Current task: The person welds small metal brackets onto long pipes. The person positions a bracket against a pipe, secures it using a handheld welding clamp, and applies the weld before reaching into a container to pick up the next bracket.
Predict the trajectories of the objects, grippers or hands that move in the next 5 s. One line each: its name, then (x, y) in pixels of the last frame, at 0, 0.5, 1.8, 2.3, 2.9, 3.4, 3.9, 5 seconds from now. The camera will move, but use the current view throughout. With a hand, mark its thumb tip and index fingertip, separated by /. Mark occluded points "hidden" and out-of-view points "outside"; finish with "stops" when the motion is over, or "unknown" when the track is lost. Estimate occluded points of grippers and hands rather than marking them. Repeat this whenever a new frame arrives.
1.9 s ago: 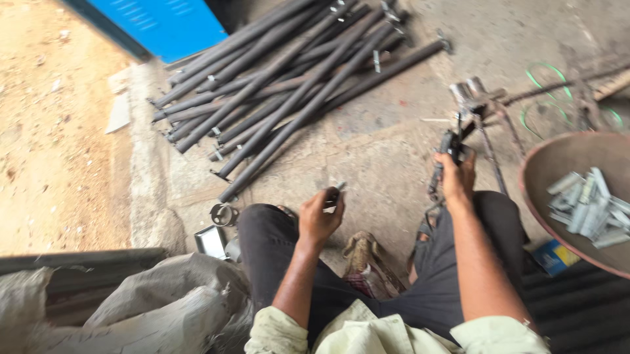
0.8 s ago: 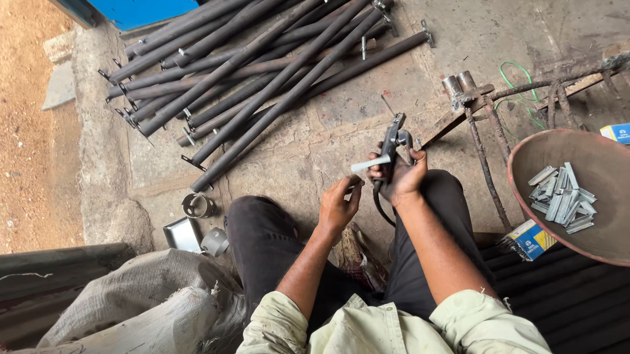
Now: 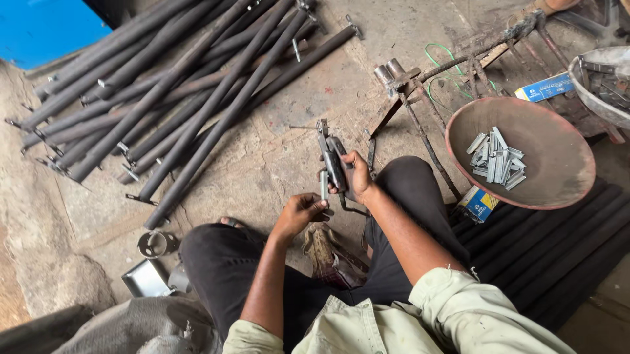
black welding electrode holder: (332, 160) (385, 147) (327, 167) (320, 170) (318, 172) (319, 174) (317, 173) (308, 176)
small silver metal bracket: (324, 186) (293, 177) (284, 163) (283, 165) (285, 169) (283, 168) stops
left hand: (324, 203)/(327, 206) (304, 188)/(306, 192) (287, 175)/(292, 177) (286, 177)/(292, 180) (292, 180)/(294, 182) (289, 181)/(290, 182) (288, 180)/(292, 182) (287, 175)/(293, 179)
right hand: (347, 158)/(323, 161) (389, 159)/(379, 144) (313, 194)/(338, 155) (309, 196)/(325, 161) (307, 197)/(323, 162) (309, 201)/(322, 165) (309, 200)/(322, 165) (304, 203)/(312, 168)

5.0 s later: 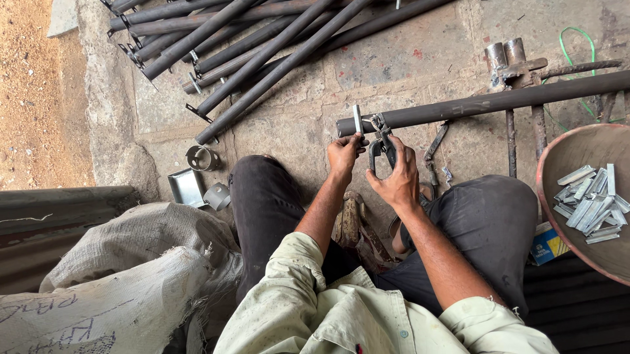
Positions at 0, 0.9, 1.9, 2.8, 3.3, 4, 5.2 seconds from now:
right hand: (369, 170)/(393, 136) (380, 159)/(407, 139) (369, 163)/(392, 128) (370, 157)/(399, 134) stops

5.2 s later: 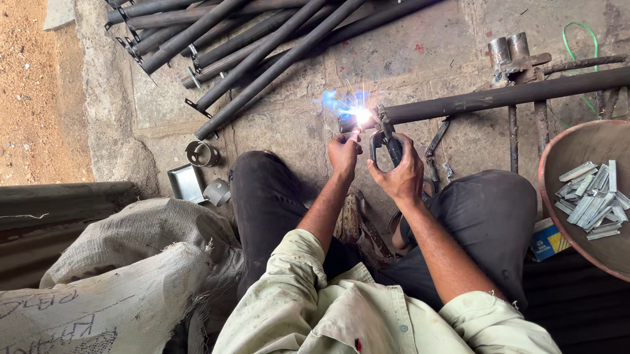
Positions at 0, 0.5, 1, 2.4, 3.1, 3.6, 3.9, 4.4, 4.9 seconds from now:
black welding electrode holder: (389, 140) (388, 139) (405, 145) (363, 148) (362, 146) (358, 148) (363, 146) (388, 138) (361, 148)
left hand: (356, 131)/(357, 140) (347, 128)/(347, 125) (294, 113)/(303, 121) (281, 103)/(290, 114) (284, 103)/(294, 113) (283, 107)/(291, 112) (288, 104)/(296, 110) stops
right hand: (370, 161)/(394, 135) (371, 160)/(398, 135) (401, 155)/(412, 134) (371, 162)/(371, 143) (368, 161)/(371, 143) (367, 167)/(368, 145) (374, 164)/(374, 144) (388, 150)/(396, 132) (372, 166)/(371, 147)

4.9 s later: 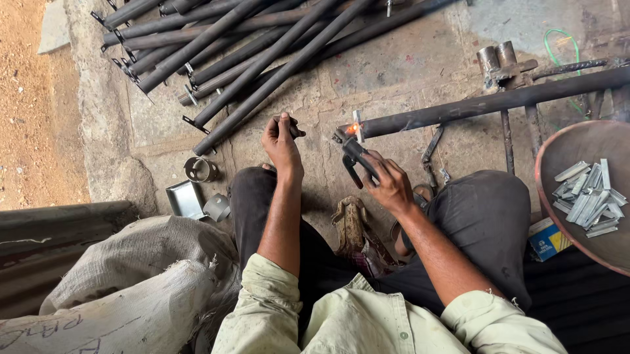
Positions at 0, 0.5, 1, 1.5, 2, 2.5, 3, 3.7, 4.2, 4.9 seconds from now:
black welding electrode holder: (355, 154) (360, 157) (359, 154) (351, 157) (356, 152) (357, 153) (357, 152) (499, 123) (478, 132) (464, 131)
left hand: (283, 113)/(293, 123) (283, 114)/(290, 125) (283, 113)/(291, 123) (288, 113)/(296, 123) (287, 111)/(295, 119) (287, 111)/(295, 119) (289, 112)/(297, 120) (303, 117)/(309, 125) (556, 201)/(558, 192) (560, 201)/(559, 203)
right hand: (367, 172)/(366, 154) (367, 172)/(368, 152) (368, 169)/(372, 149) (367, 175)/(366, 157) (368, 170)/(368, 152) (366, 170)/(367, 152) (367, 167)/(368, 151) (527, 135)/(489, 126) (478, 133)/(458, 135) (473, 128)/(458, 127)

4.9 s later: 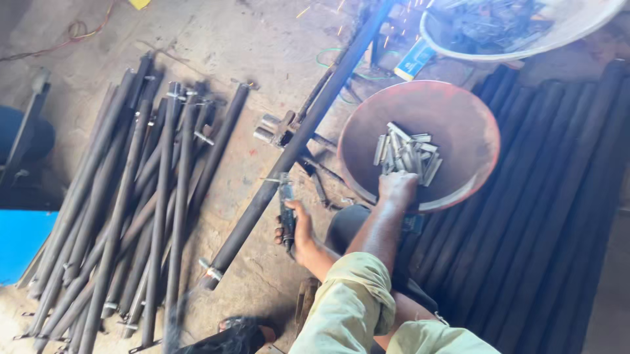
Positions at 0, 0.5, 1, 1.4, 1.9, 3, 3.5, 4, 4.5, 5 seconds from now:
black welding electrode holder: (286, 212) (290, 202) (310, 193) (350, 182) (406, 184) (384, 190) (383, 189) stops
small silver metal bracket: hidden hidden (226, 317) (278, 320) (313, 312) (312, 327) (312, 326) (312, 327) (310, 323) (311, 321)
left hand: (408, 186)/(411, 186) (412, 163)/(412, 155) (236, 328)/(239, 320) (288, 338)/(281, 327) (308, 331)/(305, 319) (310, 348)/(303, 333) (311, 347)/(304, 330) (310, 347)/(304, 333) (308, 348)/(304, 333) (309, 345)/(303, 328)
right hand: (286, 209)/(283, 211) (278, 215)/(275, 209) (312, 188)/(308, 191) (357, 179)/(344, 180) (422, 175)/(399, 173) (407, 178)/(382, 182) (405, 179)/(379, 183) stops

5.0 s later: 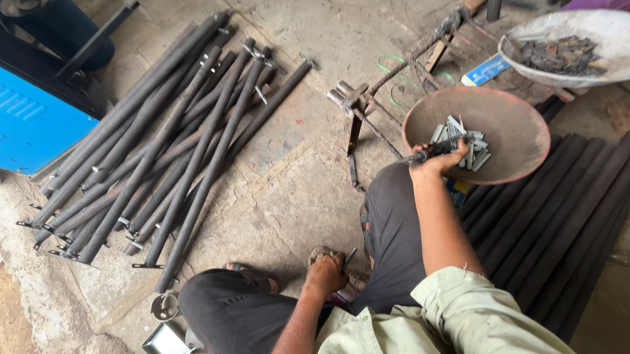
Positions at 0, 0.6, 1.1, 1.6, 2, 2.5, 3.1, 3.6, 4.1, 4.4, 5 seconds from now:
black welding electrode holder: (440, 149) (442, 148) (441, 146) (438, 144) (437, 143) (425, 136) (375, 134) (379, 134) (375, 138) (378, 140) (323, 160)
small silver metal bracket: (349, 258) (350, 263) (350, 264) (350, 263) (352, 267) (352, 266) (349, 269) (343, 279) hidden hidden hidden
left hand: (345, 277)/(341, 262) (345, 283)/(341, 268) (345, 283)/(342, 268) (344, 283)/(341, 267) (336, 281)/(337, 267) (340, 281)/(343, 270) (342, 286)/(339, 272) (341, 288)/(339, 281) (344, 296)/(332, 271) (351, 294)/(347, 284) (345, 280)/(347, 278)
right hand: (465, 142)/(438, 146) (459, 146)/(439, 137) (458, 144)/(439, 136) (454, 143)/(436, 136) (452, 138)/(432, 134) (428, 132)/(419, 131) (367, 153)/(372, 139) (371, 149)/(374, 142) (370, 147)/(369, 144) (376, 142)/(372, 142) (319, 161)/(318, 161)

